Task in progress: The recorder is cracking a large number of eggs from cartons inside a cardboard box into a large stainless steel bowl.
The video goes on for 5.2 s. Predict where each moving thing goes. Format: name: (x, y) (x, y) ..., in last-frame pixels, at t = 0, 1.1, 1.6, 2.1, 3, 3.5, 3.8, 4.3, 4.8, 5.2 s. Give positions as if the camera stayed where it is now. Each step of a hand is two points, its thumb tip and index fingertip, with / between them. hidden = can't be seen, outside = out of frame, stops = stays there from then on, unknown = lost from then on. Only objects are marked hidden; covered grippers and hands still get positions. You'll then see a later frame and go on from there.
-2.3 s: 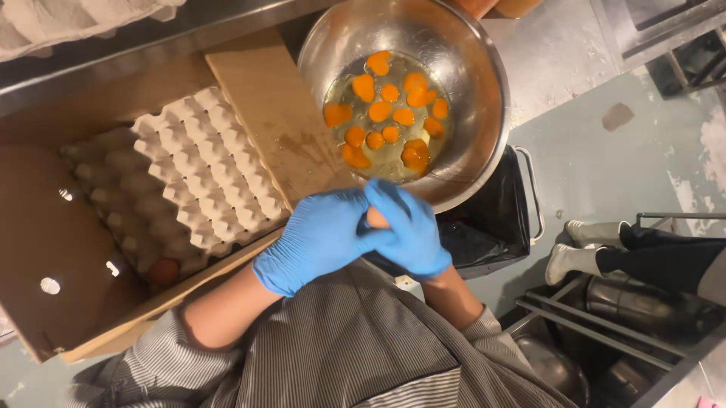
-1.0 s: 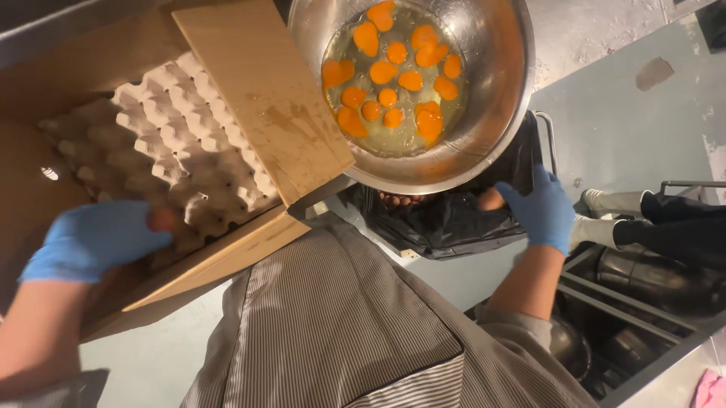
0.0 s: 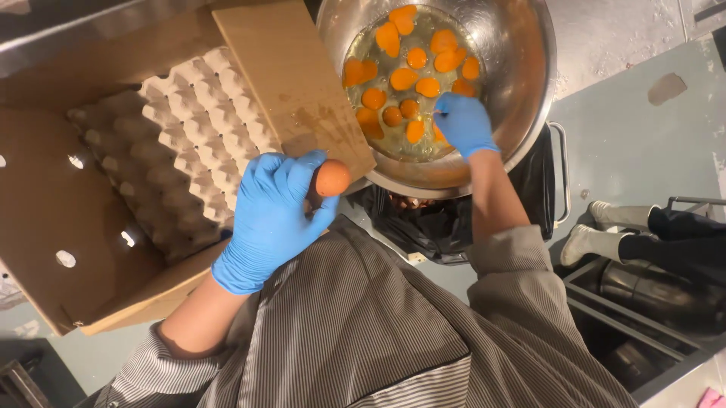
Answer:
empty pulp egg tray: (210, 134) hidden hidden (199, 133) (201, 176) (226, 220) outside outside outside outside
brown egg: (332, 178) (462, 154) (474, 170) (483, 156) hidden hidden hidden hidden hidden hidden
right hand: (437, 117)/(440, 115) (426, 157)/(433, 135) (445, 165)/(453, 171) (458, 153)/(469, 153) (457, 165)/(487, 110) (347, 203)/(316, 117) (624, 109)/(592, 61) outside (84, 49)/outside (318, 97)/(309, 21)

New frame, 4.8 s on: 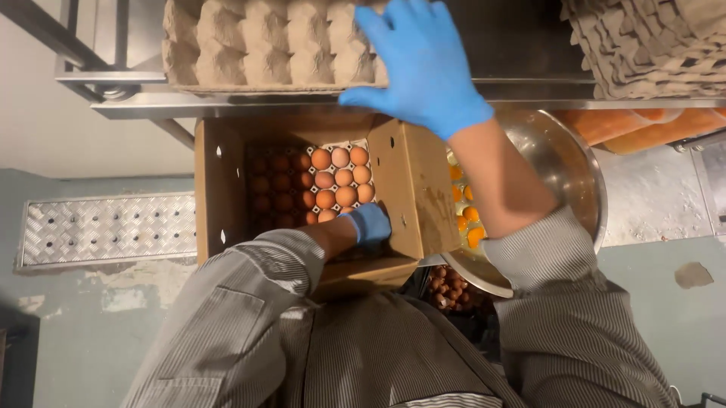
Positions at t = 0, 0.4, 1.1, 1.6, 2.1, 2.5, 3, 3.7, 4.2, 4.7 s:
empty pulp egg tray: (278, 40) (309, 71) stops
brown egg: hidden hidden (465, 245) (532, 270) (544, 227) (555, 293) hidden hidden hidden hidden
brown egg: (362, 214) (362, 214) (362, 214) (362, 214) (367, 207) (424, 194) (521, 270) (572, 250) (513, 293) hidden
brown egg: (365, 193) (365, 193) (365, 193) (365, 193) (365, 193) hidden hidden (363, 190) (370, 190) (495, 259)
left hand: (373, 239)/(370, 234) (365, 233)/(356, 232) (461, 261)/(446, 236) (365, 192)/(359, 187) (366, 211)/(359, 203) (436, 210)/(420, 186) (407, 176)/(404, 160) (360, 183)/(356, 170) (366, 190)/(361, 181) (498, 268)/(506, 228)
right hand: (349, 107)/(367, 20) (471, 175)/(493, 133) (444, 268)/(482, 239) (517, 265)/(535, 256) (531, 225)/(549, 224) (556, 276)/(601, 265) (513, 264)/(528, 254) (552, 240)/(573, 240) (578, 288)/(621, 286) (476, 265)/(520, 239)

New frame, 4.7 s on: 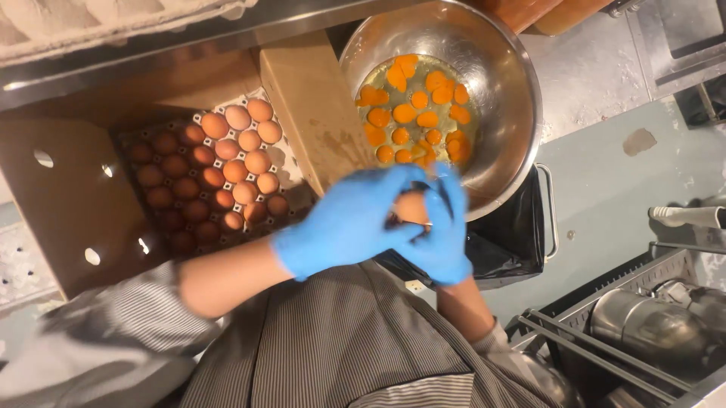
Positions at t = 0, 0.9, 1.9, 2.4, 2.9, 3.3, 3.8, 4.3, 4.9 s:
brown egg: (411, 207) (486, 162) hidden hidden hidden hidden hidden hidden hidden
brown egg: (270, 131) (282, 133) (467, 199) (474, 149) (528, 210) hidden hidden hidden hidden
brown egg: (260, 110) (260, 110) hidden hidden (281, 128) (442, 191) (465, 182) (535, 184) hidden
brown egg: (277, 205) (277, 205) (277, 205) (277, 205) (277, 205) (277, 205) (276, 194) (275, 182) (445, 196)
left hand: (409, 221)/(410, 171) (277, 133)/(275, 123) (270, 95)/(266, 78) (272, 103)/(271, 96) (291, 157)/(288, 112) (400, 206)/(396, 162) (280, 221)/(285, 206) (276, 193)/(271, 179) (406, 194)/(396, 160)
right hand: (398, 216)/(436, 178) (475, 159)/(492, 152) (457, 194)/(472, 185) (460, 144)/(479, 136) (507, 196)/(542, 184) (419, 192)/(439, 169) (450, 181)/(471, 169) (513, 175)/(533, 169) (426, 196)/(446, 174)

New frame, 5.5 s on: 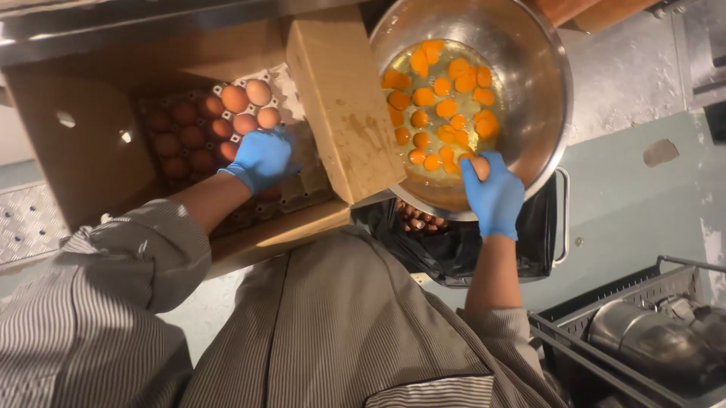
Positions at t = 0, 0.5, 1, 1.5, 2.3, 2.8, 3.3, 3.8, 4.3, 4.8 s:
brown egg: (479, 168) (543, 226) hidden hidden hidden hidden hidden hidden hidden hidden
brown egg: hidden hidden (409, 190) (487, 210) (539, 226) hidden hidden hidden hidden hidden
brown egg: (277, 139) (277, 139) (277, 139) (282, 126) (292, 98) (470, 185) (503, 179) (485, 160) (557, 210) hidden
brown egg: (268, 117) (268, 117) (268, 117) (268, 117) (268, 117) (268, 117) (275, 116) (270, 98) (261, 62) (484, 198)
left hand: (294, 156)/(282, 144) (289, 164)/(288, 160) (404, 208)/(405, 165) (296, 142)/(284, 121) (297, 123)/(290, 88) (411, 175)/(409, 131) (280, 116)/(266, 107) (266, 125)/(267, 119) (281, 94)/(271, 70) (398, 170)/(400, 132)
right hand: (467, 163)/(484, 158) (531, 221)/(566, 214) (428, 208)/(468, 179) (470, 207)/(491, 197) (527, 216)/(563, 210) (446, 190)/(478, 163) (483, 180)/(508, 163) (470, 160)/(490, 156) (551, 201)/(595, 194) (464, 193)/(487, 177)

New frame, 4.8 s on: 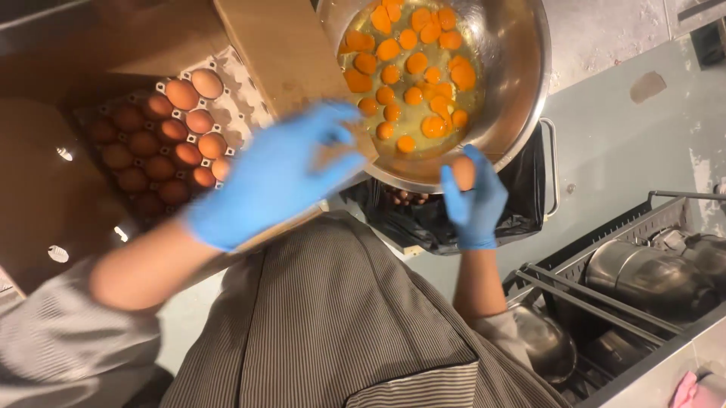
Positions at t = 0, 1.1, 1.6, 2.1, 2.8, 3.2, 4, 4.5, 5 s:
brown egg: (462, 173) (464, 190) hidden hidden hidden hidden hidden hidden hidden
brown egg: (206, 83) (193, 75) (438, 176) (459, 148) (492, 188) hidden hidden hidden hidden
brown egg: (235, 192) (235, 192) (234, 189) (234, 187) (297, 185) (375, 183) (470, 146) (550, 158) hidden
brown egg: (222, 169) (222, 169) (222, 169) (222, 169) (222, 169) (222, 169) (219, 154) (216, 142) (409, 177)
left hand: (353, 162)/(349, 118) (214, 105)/(183, 61) (291, 176)/(272, 138) (234, 206)/(232, 186) (237, 182)/(232, 181) (373, 213)/(357, 171) (240, 174)/(235, 167) (223, 157)/(215, 130) (389, 201)/(378, 156)
right hand: (440, 171)/(462, 151) (499, 180)/(531, 160) (419, 177)/(438, 156) (446, 143)/(465, 132) (536, 174)/(589, 164) (390, 201)/(431, 168) (452, 146)/(476, 133) (518, 152)/(545, 147) (391, 187)/(425, 148)

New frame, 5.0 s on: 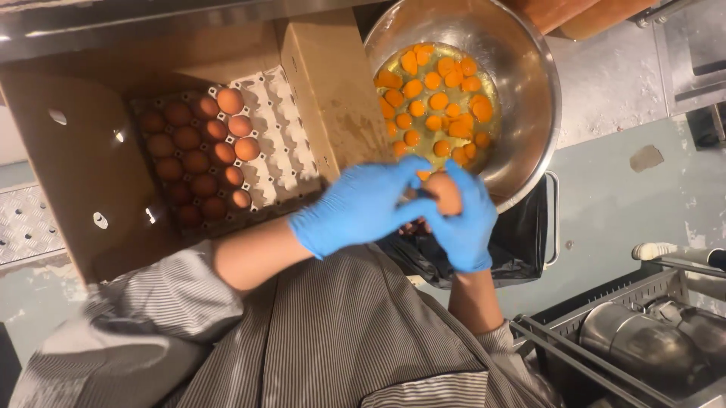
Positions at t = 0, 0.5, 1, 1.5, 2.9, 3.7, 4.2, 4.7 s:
brown egg: (442, 193) (493, 194) (528, 184) hidden hidden hidden hidden hidden
brown egg: (246, 148) (251, 150) (255, 152) (410, 172) (472, 171) hidden hidden hidden
brown egg: (239, 125) (239, 125) (239, 125) (239, 125) hidden (454, 192) (493, 194) (527, 176)
brown egg: (230, 101) (230, 101) (230, 101) (230, 101) (230, 101) (230, 101) (247, 108) (244, 107)
left hand: (427, 209)/(420, 170) (266, 149)/(251, 136) (254, 153)/(245, 144) (403, 195)/(412, 146) (250, 133)/(250, 131) (438, 198)/(430, 170) (240, 123)/(231, 103) (246, 117)/(231, 104)
right hand: (421, 202)/(456, 171) (475, 191)/(500, 182) (507, 179)/(527, 174) (469, 209)/(516, 180) (459, 169)/(479, 158) (438, 198)/(459, 172) (478, 193)/(497, 180) (505, 173)/(527, 167)

